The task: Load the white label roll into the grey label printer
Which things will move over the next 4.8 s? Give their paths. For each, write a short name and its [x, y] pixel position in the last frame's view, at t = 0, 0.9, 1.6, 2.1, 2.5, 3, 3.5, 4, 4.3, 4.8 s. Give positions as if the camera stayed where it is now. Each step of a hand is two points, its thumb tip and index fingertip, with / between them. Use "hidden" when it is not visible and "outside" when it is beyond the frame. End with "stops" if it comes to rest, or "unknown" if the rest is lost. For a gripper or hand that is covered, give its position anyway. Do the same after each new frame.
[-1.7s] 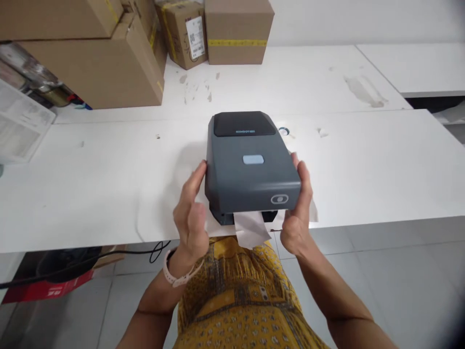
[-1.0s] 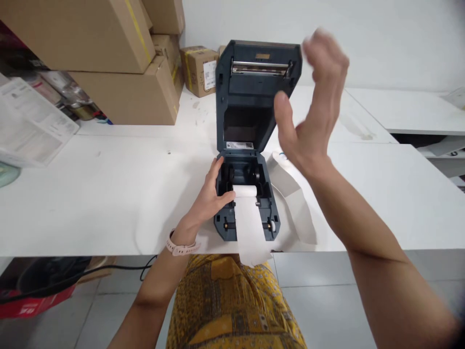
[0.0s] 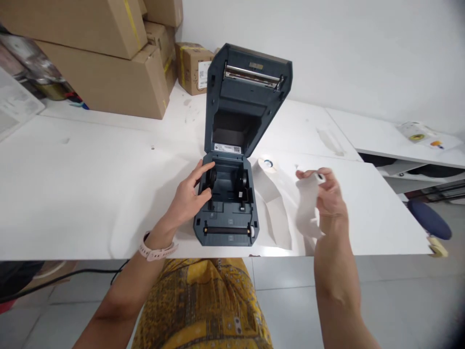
thin, nearly used-up white paper roll: [311, 184] hidden hidden [286, 185] stops
thick white label roll: [267, 167] [264, 164] [220, 182] [225, 180] [227, 184] stops
left hand: [212, 190]/[215, 164] [209, 189]/[214, 164] [209, 189]/[203, 153] [209, 188]/[204, 153] [210, 188]/[207, 156] [215, 186]/[211, 160] [211, 214]/[201, 185] [216, 214]/[204, 183] [216, 220]/[204, 183] [204, 219]/[196, 190]
right hand: [311, 188]/[317, 176] [263, 172]/[262, 154] [214, 207]/[200, 160] [215, 219]/[208, 178] [209, 263]/[212, 219] [211, 263]/[212, 223] [214, 261]/[212, 226] [216, 261]/[212, 229] [217, 264]/[211, 233] [310, 93]/[308, 65]

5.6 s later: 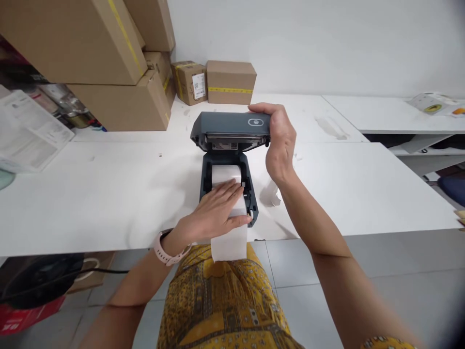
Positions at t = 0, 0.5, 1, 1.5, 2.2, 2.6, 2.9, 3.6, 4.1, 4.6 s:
grey label printer's hinged lid: [230, 129] [232, 145] [230, 182] stops
left hand: [251, 216]/[247, 186] [258, 240]/[250, 204] [223, 231]/[217, 212] [222, 197]/[207, 175] [230, 246]/[227, 247] [216, 246]/[214, 261] [182, 220]/[182, 211] [214, 211]/[200, 184] [220, 218]/[197, 186] [221, 216]/[197, 190]
right hand: [228, 140]/[229, 103] [277, 145]/[248, 134] [256, 212]/[240, 205] [248, 205]/[259, 178] [248, 202]/[255, 177] [246, 206]/[239, 192] [232, 204]/[228, 201] [233, 209]/[230, 197] [247, 220]/[257, 188] [253, 215]/[260, 189]

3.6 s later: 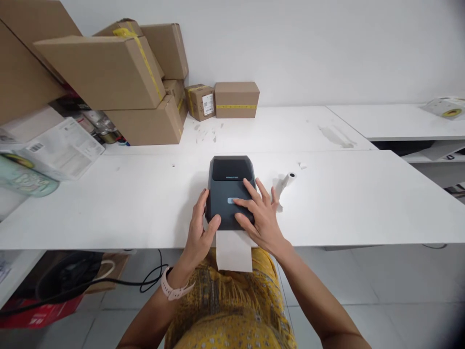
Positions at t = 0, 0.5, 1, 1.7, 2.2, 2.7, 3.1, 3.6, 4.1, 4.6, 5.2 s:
grey label printer's hinged lid: [232, 192] [232, 192] [232, 192] [231, 133] [226, 126] [235, 134] [229, 121] stops
thick white label roll: [231, 184] [231, 184] [231, 184] [231, 184] [231, 184] [231, 184] [231, 184] [228, 183] [234, 180] [262, 159] [261, 161]
left hand: [218, 215]/[206, 191] [224, 222]/[204, 193] [225, 220]/[204, 196] [208, 171]/[203, 158] [216, 188]/[211, 169] [214, 190]/[213, 172] stops
right hand: [236, 213]/[233, 203] [248, 224]/[257, 195] [254, 219]/[261, 196] [250, 124]/[261, 94] [238, 128]/[241, 114] [221, 168]/[219, 154] [218, 178]/[217, 150] [221, 190]/[215, 172] [236, 193]/[218, 159] [256, 164]/[255, 144] [285, 182]/[283, 176]

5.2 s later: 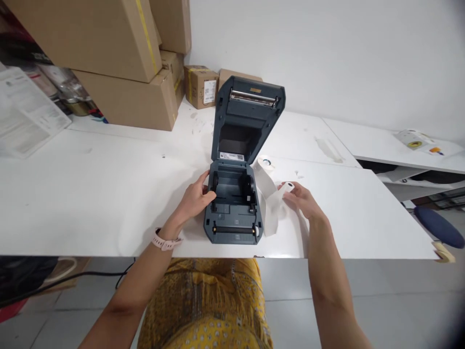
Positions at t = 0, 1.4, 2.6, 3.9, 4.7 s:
thin, nearly used-up white paper roll: [286, 189] [232, 199] stops
left hand: [212, 194]/[213, 172] [225, 193]/[214, 166] stops
right hand: [288, 192]/[284, 185] [229, 200]/[223, 198] [230, 241]/[220, 221] [227, 240]/[217, 227] [227, 241]/[220, 223]

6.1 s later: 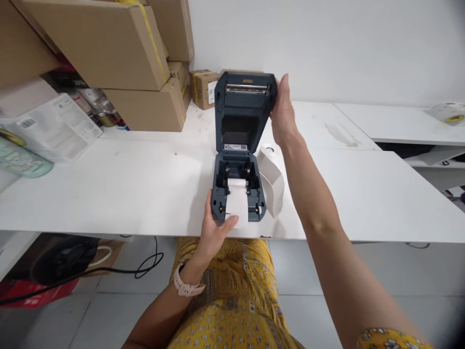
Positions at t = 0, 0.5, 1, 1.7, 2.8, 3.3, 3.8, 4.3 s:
grey label printer's hinged lid: [243, 109] [249, 141] [240, 179] [240, 178] [240, 179] [240, 179] [246, 121] [243, 107]
left hand: [238, 214]/[212, 188] [240, 215]/[212, 190] [240, 222]/[212, 191] [224, 197]/[217, 182] [238, 241]/[245, 261] [212, 199]/[212, 181] [220, 163]/[217, 147] [226, 177]/[219, 154]
right hand: [288, 81]/[261, 74] [291, 136]/[267, 121] [265, 200]/[254, 188] [258, 202]/[266, 179] [253, 203]/[250, 188] [256, 200]/[245, 188] [271, 119]/[289, 75] [236, 164]/[229, 167]

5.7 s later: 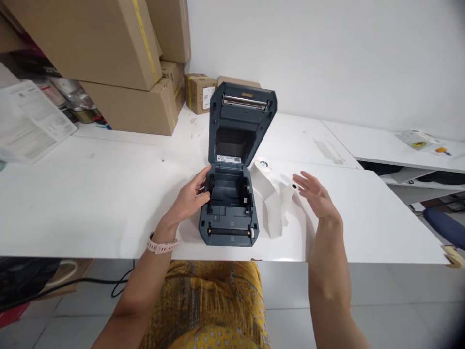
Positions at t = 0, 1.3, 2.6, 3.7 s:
thick white label roll: [262, 168] [234, 181] [231, 191] [231, 191]
left hand: [211, 193]/[211, 166] [213, 195]/[211, 165] [215, 189]/[211, 168] [240, 248]/[243, 220]
right hand: [297, 189]/[298, 173] [231, 200]/[229, 179] [218, 244]/[216, 214] [284, 176]/[275, 157]

